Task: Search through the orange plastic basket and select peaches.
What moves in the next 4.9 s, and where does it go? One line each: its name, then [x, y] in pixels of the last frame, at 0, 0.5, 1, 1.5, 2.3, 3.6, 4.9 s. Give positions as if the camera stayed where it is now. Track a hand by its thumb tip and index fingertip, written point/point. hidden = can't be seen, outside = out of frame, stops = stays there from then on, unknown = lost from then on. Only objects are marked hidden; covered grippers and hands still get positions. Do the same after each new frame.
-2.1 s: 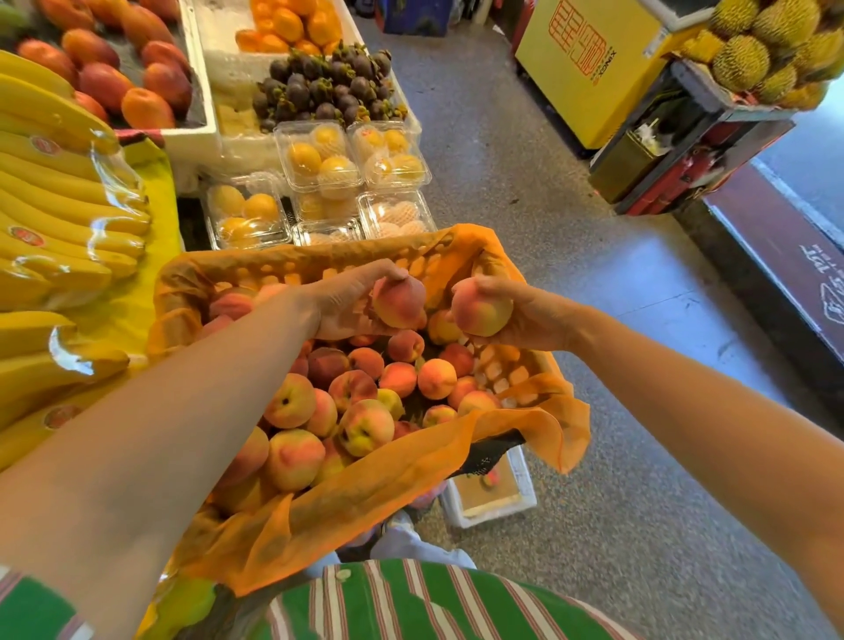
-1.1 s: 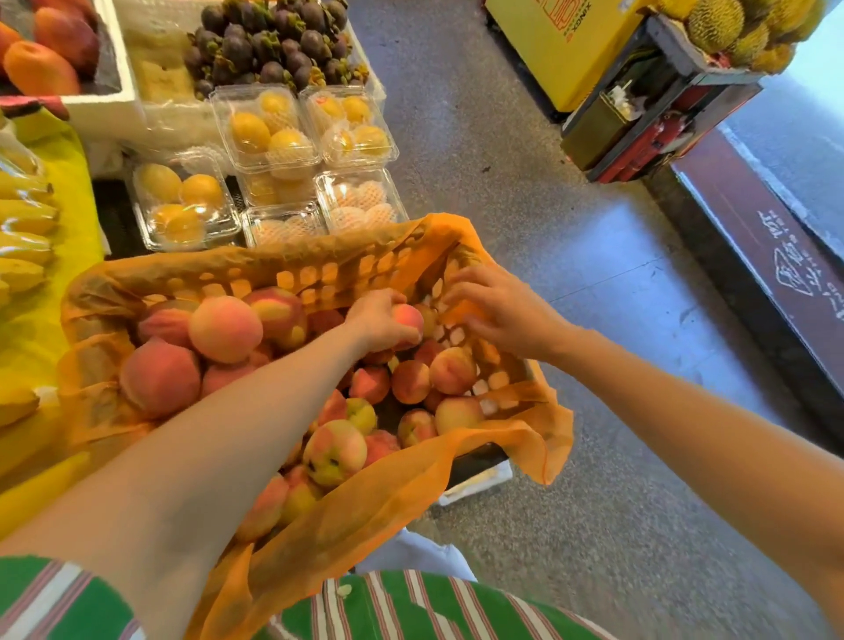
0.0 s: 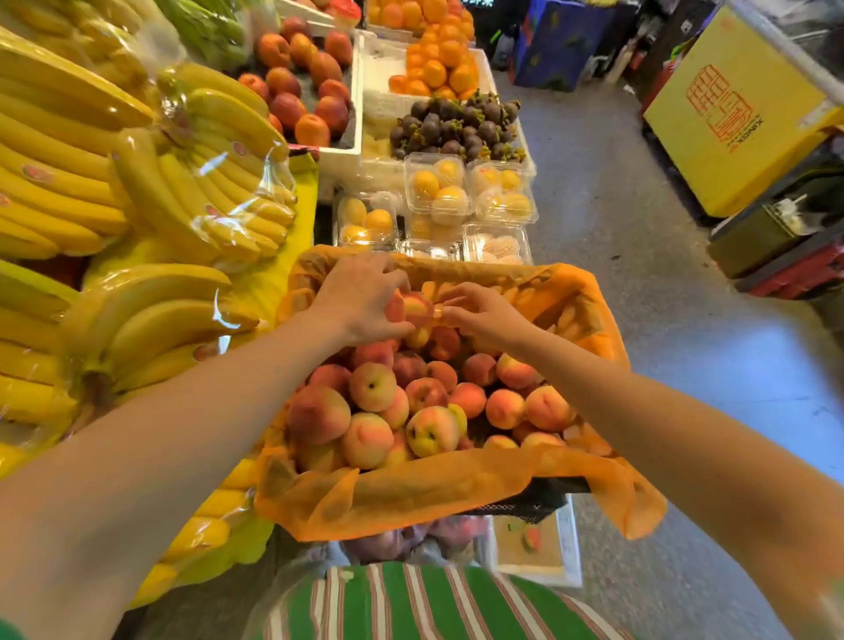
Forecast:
pale orange peach: [393, 306] [385, 308] [431, 291] [478, 332] [465, 341] [541, 350] hidden
red and yellow peach: [417, 310] [412, 309] [478, 314] [547, 365] [535, 348] hidden [520, 330]
left hand: [415, 326]/[404, 290] [396, 330]/[387, 278] [433, 287]/[431, 284] [495, 319]/[504, 314] [476, 345]/[478, 327] [547, 365]/[538, 333] [419, 378]/[416, 369]
right hand: [439, 310]/[439, 300] [404, 307]/[419, 315] [491, 303]/[470, 316] [540, 375]/[532, 344] [532, 359]/[529, 325] [565, 346]/[588, 301] [448, 384]/[440, 379]

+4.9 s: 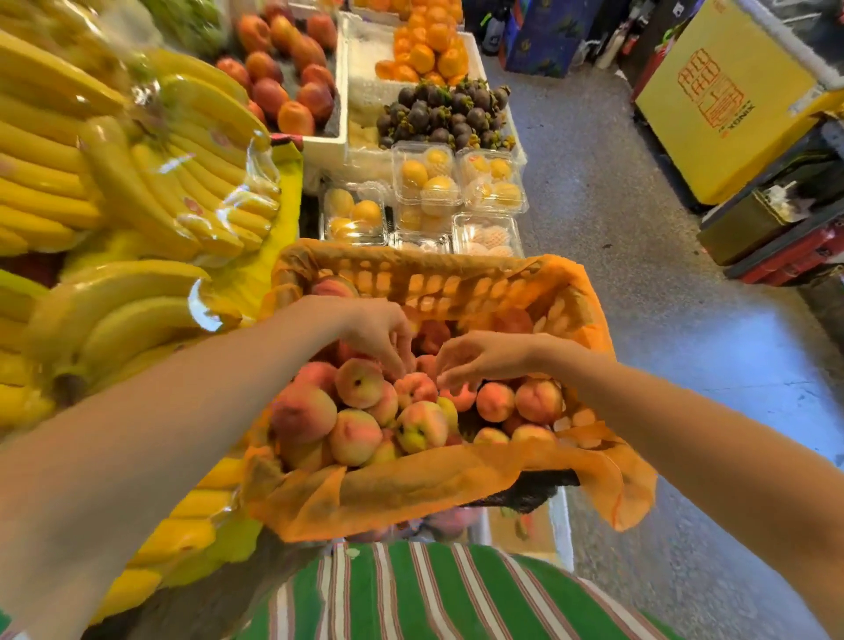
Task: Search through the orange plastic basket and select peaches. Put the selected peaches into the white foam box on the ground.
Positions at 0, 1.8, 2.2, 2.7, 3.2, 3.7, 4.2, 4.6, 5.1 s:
yellow-green peach with dark spot: [422, 428] [561, 329] [585, 363] [586, 371] [733, 522] [685, 625] [585, 572] [533, 544] [528, 544]
yellow blushed peach: [359, 383] [453, 356] [475, 424] stops
left hand: [408, 376]/[405, 366] [470, 361]/[469, 347] [481, 427]/[472, 403] [585, 356]/[585, 359] [737, 535]/[729, 510] [643, 614]/[642, 610] [549, 564]/[546, 547] [507, 542]/[500, 519] [507, 545]/[502, 528]
right hand: [437, 381]/[430, 375] [584, 311]/[539, 318] [609, 342]/[572, 351] [605, 395]/[582, 352] [749, 545]/[705, 497] [691, 634]/[702, 622] [586, 577]/[601, 570] [530, 549]/[544, 543] [536, 548]/[541, 542]

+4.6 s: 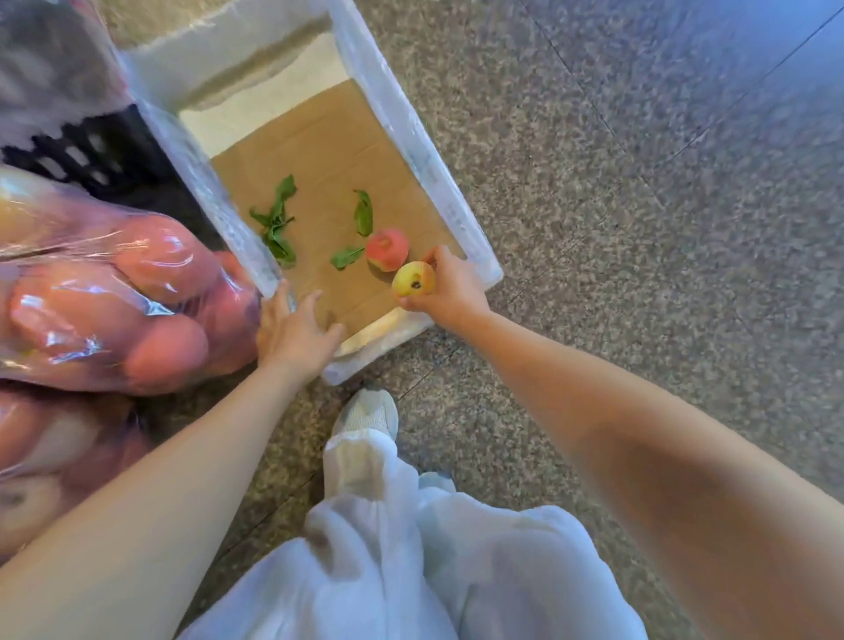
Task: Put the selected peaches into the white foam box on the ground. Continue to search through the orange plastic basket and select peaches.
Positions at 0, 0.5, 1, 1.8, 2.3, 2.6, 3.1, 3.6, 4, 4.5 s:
yellow-green peach with dark spot: [414, 281] [405, 287] stops
left hand: [340, 321]/[315, 284] [331, 334]/[315, 304] unknown

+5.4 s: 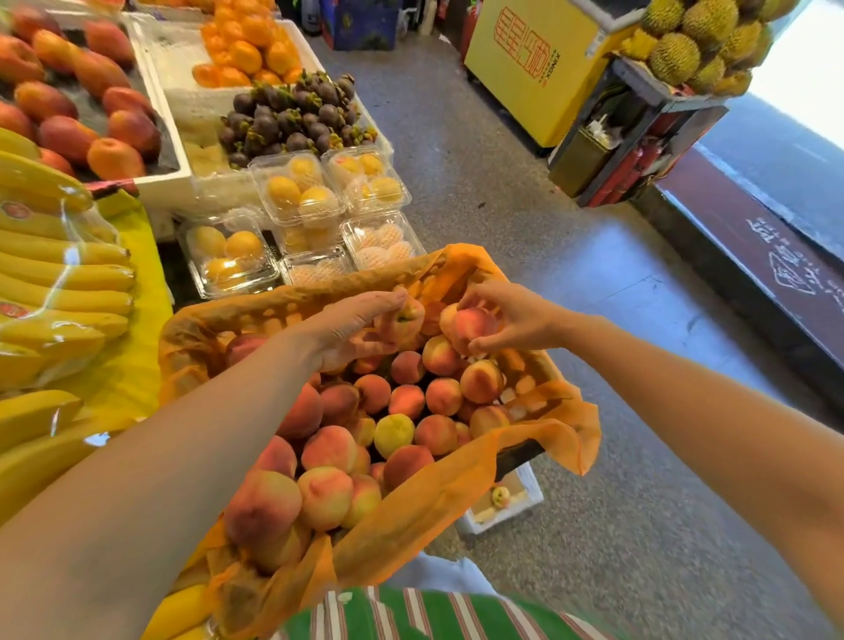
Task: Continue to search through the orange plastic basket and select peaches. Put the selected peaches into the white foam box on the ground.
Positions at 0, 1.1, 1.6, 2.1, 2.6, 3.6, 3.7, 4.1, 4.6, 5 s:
red-orange peach: [400, 319] [475, 369] [744, 461] [663, 510] [525, 499] [477, 484] stops
mottled red peach: [472, 330] [469, 408] stops
left hand: [408, 308]/[412, 324] [481, 352]/[490, 359] [718, 415]/[719, 445] [616, 508]/[618, 513] [502, 507]/[497, 498] [508, 507]/[505, 503] [529, 505]/[526, 503] [624, 505]/[634, 492] [494, 496]/[472, 454] [420, 520]/[412, 515]
right hand: [468, 346]/[459, 309] [480, 397]/[472, 331] [726, 486]/[733, 436] [651, 521]/[655, 493] [517, 505]/[525, 489] [520, 496]/[516, 494] [539, 494]/[533, 492] [639, 466]/[629, 468] [544, 458]/[528, 411] [484, 429]/[509, 457]

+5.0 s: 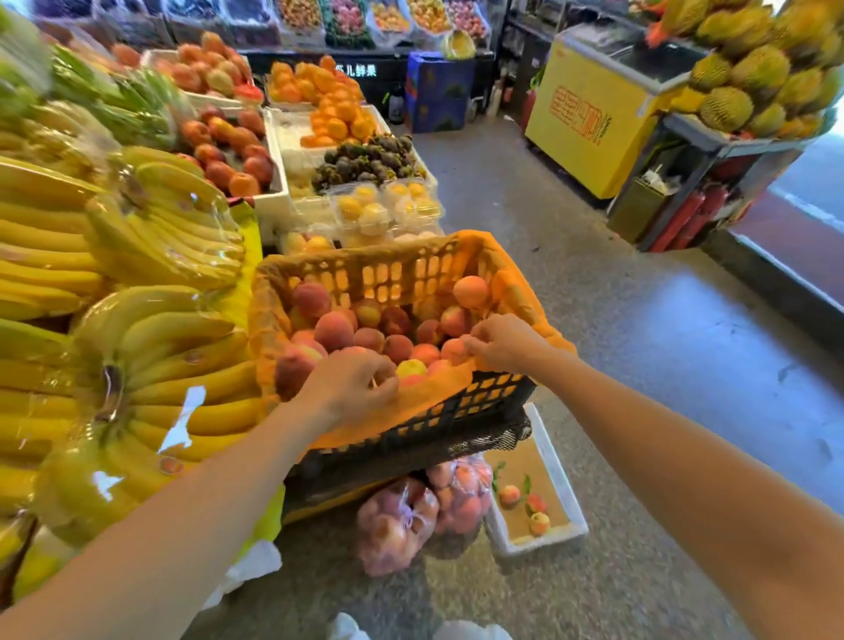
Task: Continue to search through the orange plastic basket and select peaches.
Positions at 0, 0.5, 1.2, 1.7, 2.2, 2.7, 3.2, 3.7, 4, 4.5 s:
large red and green peach: [298, 368] [304, 367] [326, 270] [384, 257] [407, 268] [420, 282] [438, 308] [431, 340] [432, 330] hidden
yellow and pink peach: hidden [342, 378] [384, 279] [434, 274] [455, 263] [503, 331] [505, 344] stops
left hand: [400, 375]/[397, 380] [317, 390]/[321, 342] [332, 266]/[334, 262] [378, 242]/[392, 262] [399, 250]/[406, 266] [428, 274]/[435, 288] [449, 301]/[438, 305] [439, 335]/[432, 326] [434, 326]/[432, 314] [334, 335]/[341, 309]
right hand: [463, 337]/[482, 360] [359, 367]/[343, 353] [387, 266]/[369, 280] [436, 273]/[422, 268] [454, 248]/[444, 262] [500, 339]/[485, 329] [490, 293]/[484, 280] [485, 307]/[490, 275] [487, 297]/[486, 271] [366, 337]/[361, 326]

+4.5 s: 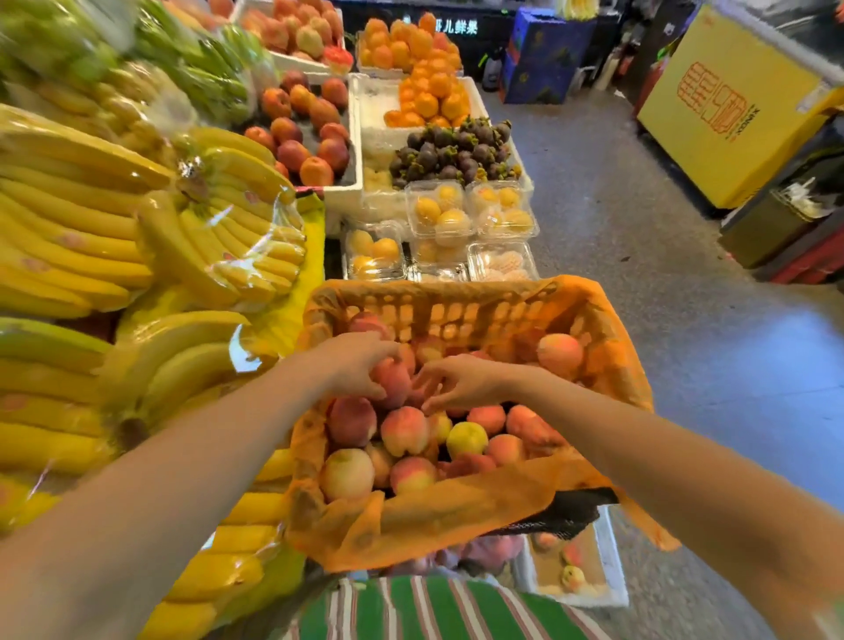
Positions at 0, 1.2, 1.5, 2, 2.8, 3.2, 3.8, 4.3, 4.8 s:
deep pink peach: [388, 381] [445, 341] [458, 338] [483, 378] [503, 409] [501, 413] hidden hidden hidden
red and orange peach: [426, 388] [499, 353] [514, 350] [561, 361] [575, 378] [508, 373] [504, 371] [491, 373] [507, 381]
creased red and green peach: [368, 327] [368, 327] [368, 327] [368, 327] [368, 327] [368, 335] [384, 336] [402, 334] [450, 366]
left hand: [386, 395]/[398, 357] [446, 320]/[445, 330] [466, 321]/[463, 330] [496, 397]/[485, 363] [496, 399]/[491, 379] [388, 356]/[365, 319] [394, 342]/[376, 306] [417, 343]/[409, 314] [453, 346]/[460, 360]
right hand: [422, 407]/[418, 383] [503, 334]/[483, 336] [529, 327]/[493, 343] [561, 332]/[545, 346] [575, 350]/[564, 365] [499, 344]/[491, 359] [497, 335]/[488, 354] [467, 358]/[473, 363] [471, 393]/[502, 357]

